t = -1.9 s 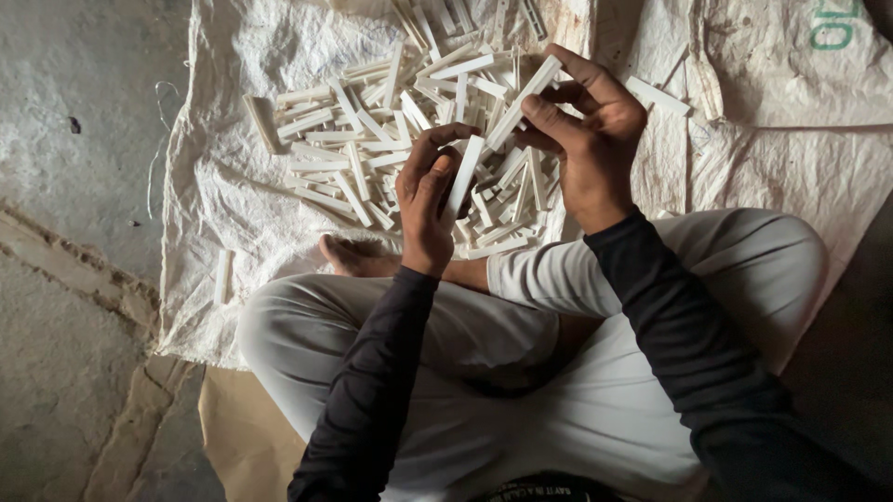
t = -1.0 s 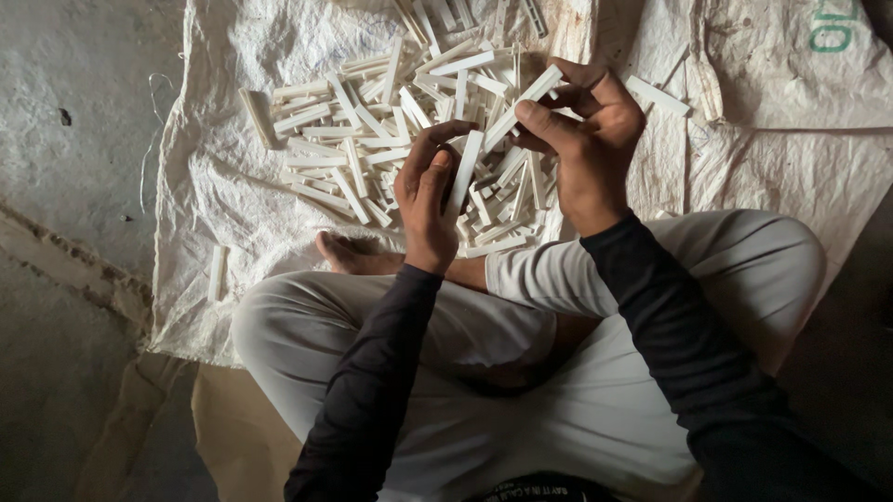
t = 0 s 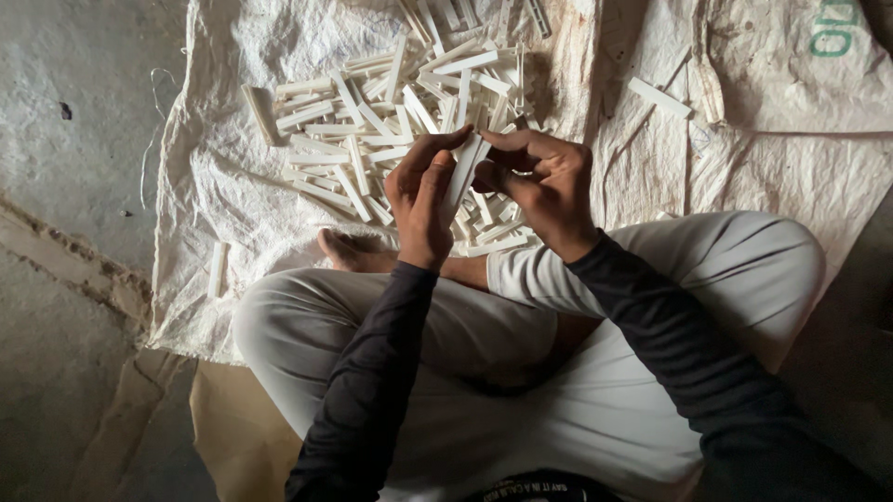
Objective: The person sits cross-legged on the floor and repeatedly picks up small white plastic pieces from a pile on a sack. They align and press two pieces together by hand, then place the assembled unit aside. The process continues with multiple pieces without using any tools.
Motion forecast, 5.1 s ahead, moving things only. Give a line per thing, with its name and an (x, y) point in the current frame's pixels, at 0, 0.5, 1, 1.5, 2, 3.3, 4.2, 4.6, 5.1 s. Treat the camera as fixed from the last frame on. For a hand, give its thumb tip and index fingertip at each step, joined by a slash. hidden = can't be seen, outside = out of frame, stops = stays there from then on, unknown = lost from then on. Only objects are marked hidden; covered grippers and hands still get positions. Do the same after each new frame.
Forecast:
white plastic strip: (462, 170) (468, 171) (474, 172) (475, 170) (495, 135) (615, 135) stops
white plastic strip with pegs: (472, 170) (474, 171) (482, 171) (478, 172) (501, 139) hidden hidden hidden hidden
white plastic strip: hidden hidden hidden hidden hidden hidden (496, 149) (501, 173) (517, 162)
white plastic strip with pegs: hidden hidden hidden hidden hidden hidden (517, 135) (531, 140) (565, 83)
left hand: (443, 154)/(464, 136) (462, 164)/(472, 142) (451, 159)/(472, 160) (454, 162)/(469, 166) (426, 144)/(455, 140) (383, 135)/(394, 115) (491, 170)/(486, 156) (491, 192)/(492, 157) (489, 200)/(502, 154)
right hand: (487, 169)/(484, 140) (487, 167)/(487, 138) (479, 187)/(489, 153) (482, 183)/(468, 157) (532, 137)/(524, 112) (532, 165)/(530, 141) (498, 141)/(499, 129) (505, 162)/(509, 148) (603, 84)/(599, 67)

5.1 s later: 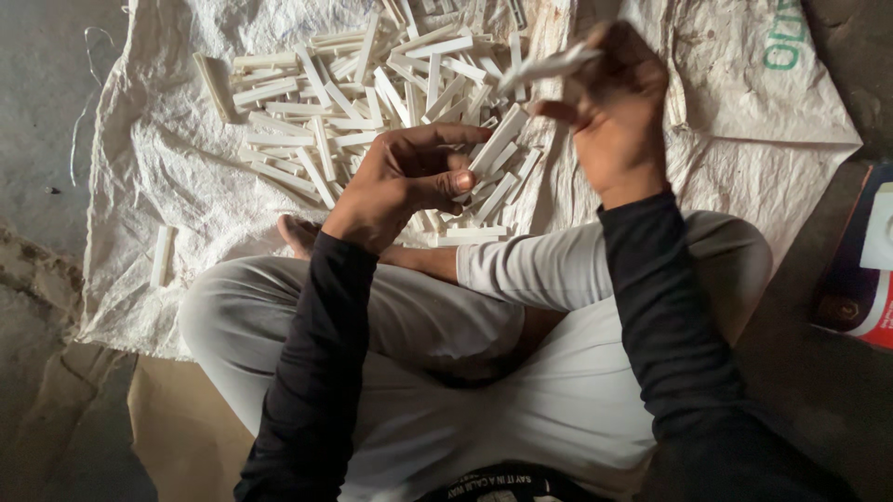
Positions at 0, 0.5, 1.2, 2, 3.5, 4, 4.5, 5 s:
white plastic strip: (495, 144) (453, 144) (428, 136) (429, 155) (447, 145) (448, 149) (439, 163) (456, 149)
white plastic strip with pegs: (548, 67) (478, 102) (542, 90) (507, 91) (481, 114) (458, 147) (447, 163) (464, 148)
left hand: (467, 180)/(480, 136) (449, 173)/(450, 105) (431, 129)/(418, 68) (412, 145)/(438, 108) (438, 148)/(442, 106) (433, 146)/(440, 115) (419, 145)/(434, 120) (447, 154)/(452, 129)
right hand: (584, 72)/(583, 52) (508, 136)/(522, 116) (506, 120)/(517, 103) (483, 118)/(521, 31) (460, 142)/(491, 63) (431, 198)/(449, 106) (451, 169)/(448, 107) (461, 158)/(472, 138)

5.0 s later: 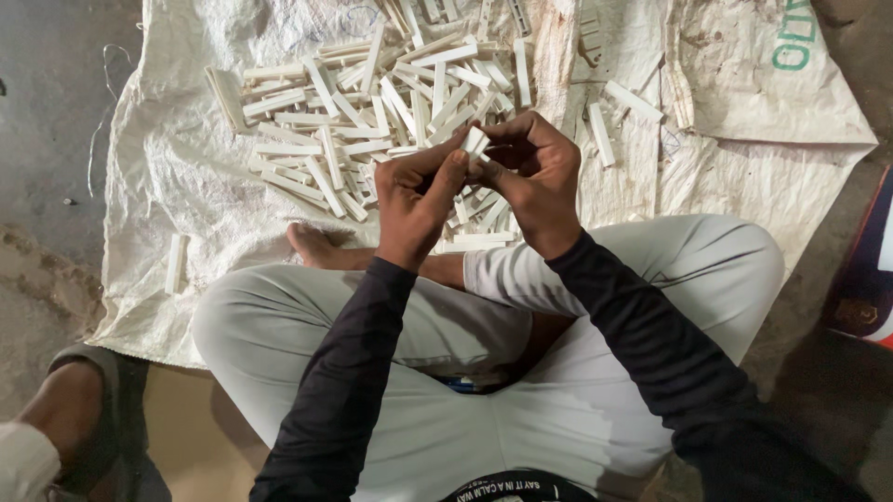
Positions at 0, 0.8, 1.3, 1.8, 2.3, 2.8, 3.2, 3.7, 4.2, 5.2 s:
white plastic strip: (470, 148) (451, 156) (447, 176) (452, 183) (453, 185) (442, 151) (441, 148) (446, 122) (450, 118) (623, 66)
white plastic strip with pegs: (479, 148) (471, 149) (489, 166) (497, 169) (494, 172) hidden hidden hidden hidden hidden
left hand: (461, 153)/(467, 127) (468, 153)/(472, 119) (494, 169)/(505, 130) (506, 178)/(511, 134) (496, 177)/(501, 141) (450, 130)/(481, 120) (444, 134)/(471, 111) (439, 137)/(450, 107) (440, 128)/(458, 113) (454, 125)/(430, 78)
right hand: (475, 158)/(487, 138) (464, 154)/(456, 106) (510, 159)/(492, 114) (525, 156)/(496, 116) (512, 150)/(498, 133) (487, 138)/(470, 93) (462, 155)/(465, 76) (442, 181)/(461, 81) (460, 178)/(453, 87) (613, 87)/(625, 77)

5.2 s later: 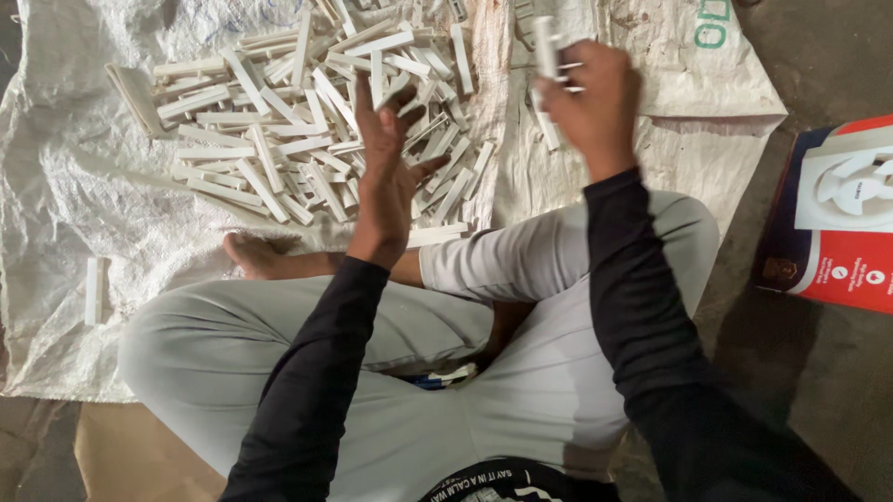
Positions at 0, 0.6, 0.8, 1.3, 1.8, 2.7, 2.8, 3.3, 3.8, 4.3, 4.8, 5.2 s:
white plastic strip: (547, 59) (571, 106) (571, 106) (571, 106) (571, 106) (571, 106) (571, 106) (571, 106) (571, 106) (571, 106) (571, 106) hidden
white plastic strip: hidden hidden hidden hidden hidden hidden hidden hidden hidden (384, 35) (397, 40) (367, 25)
white plastic strip with pegs: hidden hidden hidden hidden hidden hidden hidden hidden (478, 160) outside (396, 2) outside
left hand: (387, 125)/(355, 75) (295, 143)/(234, 55) (290, 148)/(258, 60) (273, 140)/(273, 64) (291, 136)/(289, 89) (329, 125)/(334, 117) (332, 126)/(335, 112) (355, 125)/(351, 98) (359, 37)/(353, 57) (409, 38)/(391, 8) (395, 34)/(396, 15) (370, 20)/(380, 18)
right hand: (537, 79)/(547, 70) (544, 120)/(592, 42) (538, 134)/(573, 76) (588, 104)/(600, 76) (469, 176)/(487, 138) (454, 198)/(476, 152) (459, 191)/(475, 146) (477, 170)/(482, 135) (475, 139)/(476, 115) (377, 1)/outside (388, 7)/outside outside

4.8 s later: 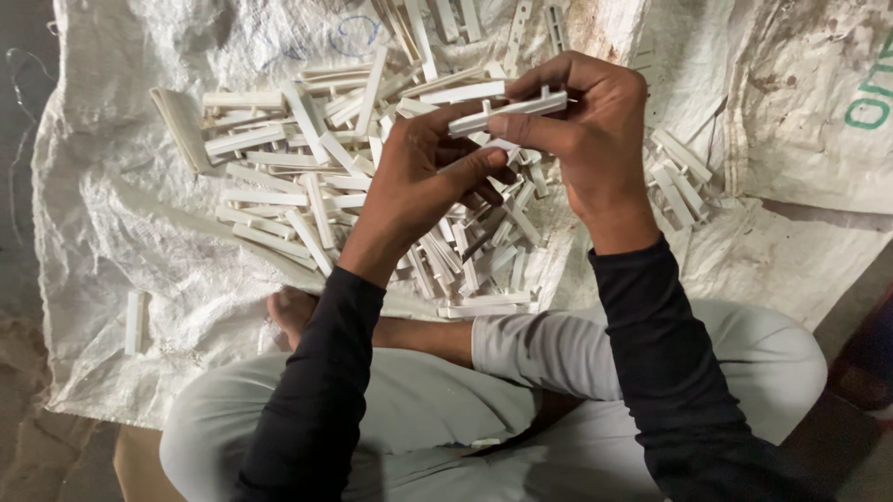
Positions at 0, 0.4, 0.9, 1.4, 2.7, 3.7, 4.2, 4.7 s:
white plastic strip: (500, 148) (467, 128) (478, 117) (436, 110) (423, 137) (444, 126) (457, 126) (452, 144)
white plastic strip with pegs: (508, 113) (545, 55) (526, 119) (499, 121) (531, 69) (539, 102) (526, 82) (532, 66)
left hand: (501, 150)/(500, 111) (474, 130)/(482, 116) (468, 123)/(472, 123) (439, 102)/(444, 85) (405, 102)/(441, 84) (424, 111)/(445, 84) (433, 115)/(457, 84) (427, 114)/(461, 96)
right hand: (498, 117)/(514, 93) (556, 65)/(578, 67) (507, 117)/(507, 81) (509, 122)/(496, 82) (533, 76)/(553, 77) (548, 87)/(559, 77) (553, 76)/(559, 77) (558, 69)/(566, 69)

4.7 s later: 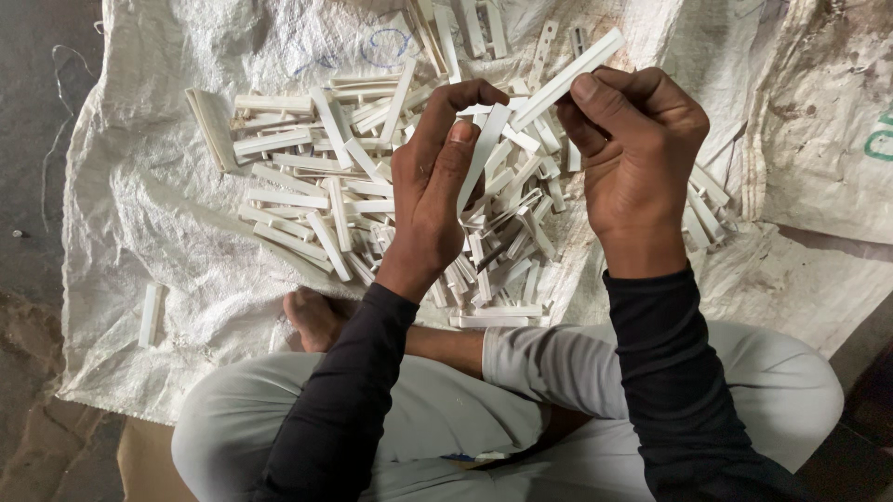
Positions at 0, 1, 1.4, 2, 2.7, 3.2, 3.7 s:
white plastic strip: (483, 153) (465, 151) (466, 153) (489, 143) (511, 146) (527, 151) (437, 114)
white plastic strip with pegs: (567, 79) (478, 148) (477, 150) (495, 143) (524, 140) (533, 152) (451, 124)
left hand: (462, 124)/(494, 107) (442, 117)/(476, 93) (449, 120)/(479, 93) (472, 116)/(510, 101) (514, 138)/(513, 76) (543, 161)/(532, 71) (445, 102)/(460, 62)
right hand: (593, 83)/(601, 83) (488, 152)/(494, 150) (485, 152)/(496, 153) (494, 144)/(510, 136) (529, 145)/(527, 83) (542, 133)/(543, 109) (512, 131)/(494, 68)

